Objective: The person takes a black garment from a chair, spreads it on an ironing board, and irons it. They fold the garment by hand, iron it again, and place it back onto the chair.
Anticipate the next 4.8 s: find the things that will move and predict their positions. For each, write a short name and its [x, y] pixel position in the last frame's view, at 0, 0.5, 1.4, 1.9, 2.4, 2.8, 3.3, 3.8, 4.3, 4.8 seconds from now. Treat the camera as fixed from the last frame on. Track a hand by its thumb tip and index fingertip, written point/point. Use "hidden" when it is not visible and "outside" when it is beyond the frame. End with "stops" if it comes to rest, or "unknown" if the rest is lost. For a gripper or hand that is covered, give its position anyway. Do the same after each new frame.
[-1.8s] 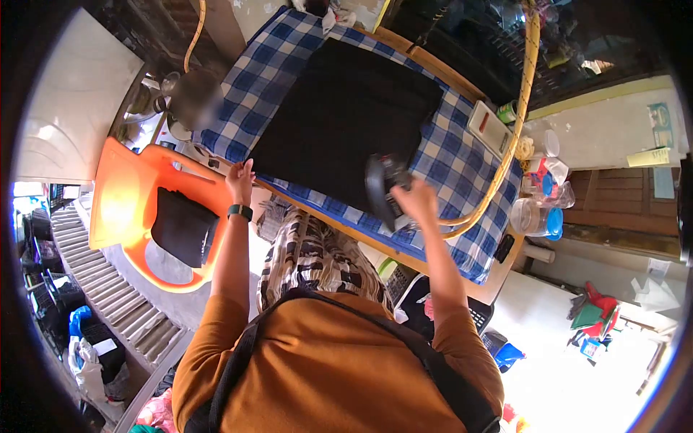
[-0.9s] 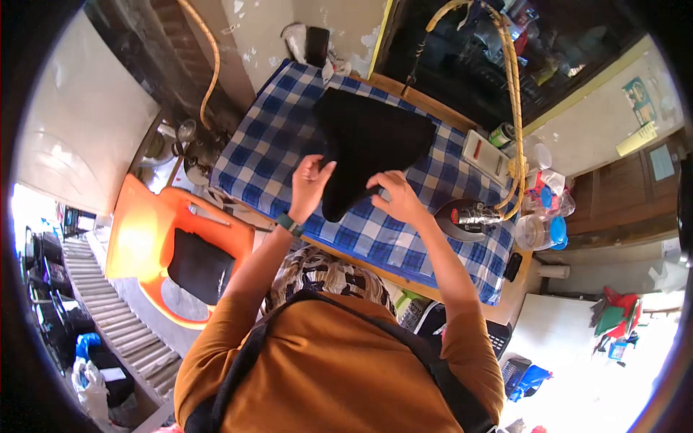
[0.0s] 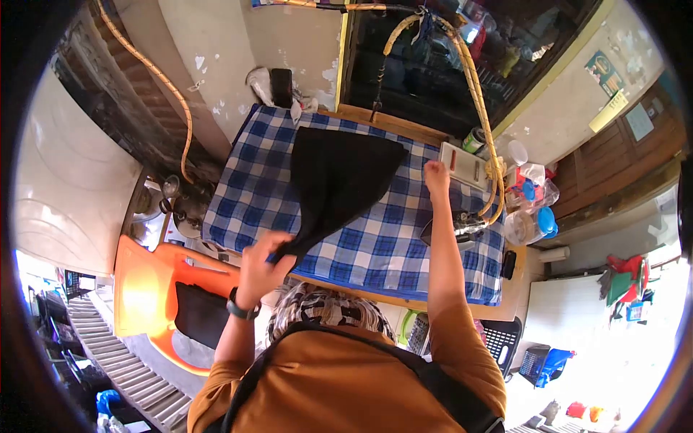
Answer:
black garment: [338, 179] [331, 200] [302, 217] [284, 158] [322, 217] [322, 231] stops
steam iron with yellow hose: [459, 227] [459, 227] [459, 227] [459, 227] [459, 227] [459, 227] [459, 227] [450, 229] [436, 204] [260, 200]
left hand: [290, 251]/[287, 235] [287, 322]/[281, 310] [243, 308]/[237, 304] [163, 224]/[158, 210] [218, 224]/[220, 214] [222, 208]/[224, 204] [236, 174]/[229, 173] [332, 236]/[330, 218] [246, 242]/[239, 238] [217, 235]/[211, 235]
right hand: [426, 159]/[428, 158] [388, 162]/[402, 168] [304, 142]/[290, 137] [419, 123]/[409, 112] [421, 250]/[418, 245] [411, 245]/[408, 236] [407, 207]/[412, 200] [452, 241]/[450, 209] [430, 197]/[436, 196] [241, 191]/[254, 181]

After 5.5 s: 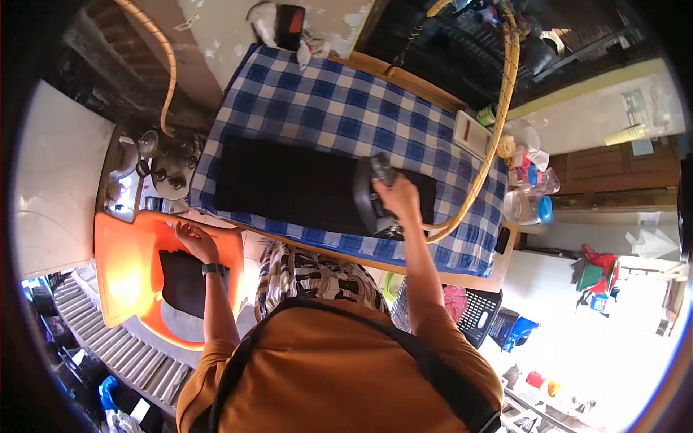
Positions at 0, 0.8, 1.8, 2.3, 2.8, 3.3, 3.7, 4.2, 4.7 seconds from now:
black garment: [323, 186] [322, 186] [316, 192] [344, 204] [332, 198] [332, 198] [344, 203] [373, 172] [346, 199]
steam iron with yellow hose: [377, 193] [469, 206] [469, 206] [467, 203] [380, 185] [312, 227] [435, 194] [474, 217] [452, 212]
left hand: [191, 223]/[180, 218] [343, 227]/[330, 204] [349, 250]/[353, 256] [284, 199]/[274, 201] [293, 157]/[290, 155] [294, 150]/[285, 149] [317, 167]/[303, 155] [307, 176]/[309, 166] [295, 217]/[289, 213]
right hand: [377, 179]/[391, 185] [415, 199]/[422, 193] [370, 164]/[375, 153] [478, 205]/[471, 187] [383, 176]/[387, 169] [318, 227]/[321, 204] [437, 187]/[445, 183] [420, 194]/[426, 179] [454, 206]/[458, 182]

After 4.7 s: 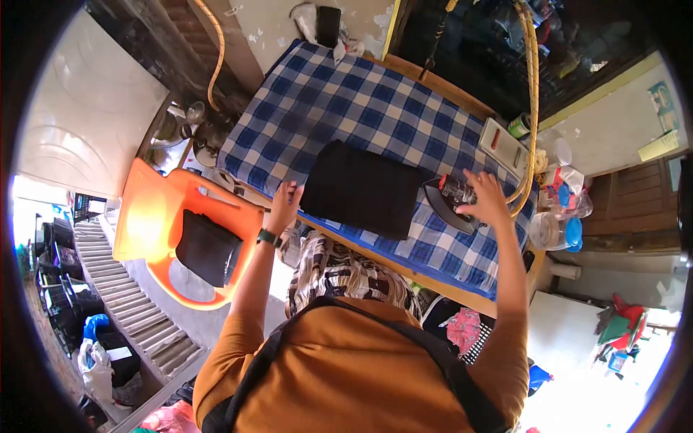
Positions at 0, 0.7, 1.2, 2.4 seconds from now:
black garment: [361, 191] [361, 191] [361, 191] [250, 222]
steam iron with yellow hose: [455, 200] [375, 157] [325, 189] [335, 243]
left hand: [302, 187]/[298, 183] [302, 138]/[296, 135] [287, 204]/[287, 208] [209, 262]/[214, 261]
right hand: [462, 199]/[466, 172] [382, 148]/[396, 145] [331, 186]/[344, 174] [221, 193]/[229, 184]

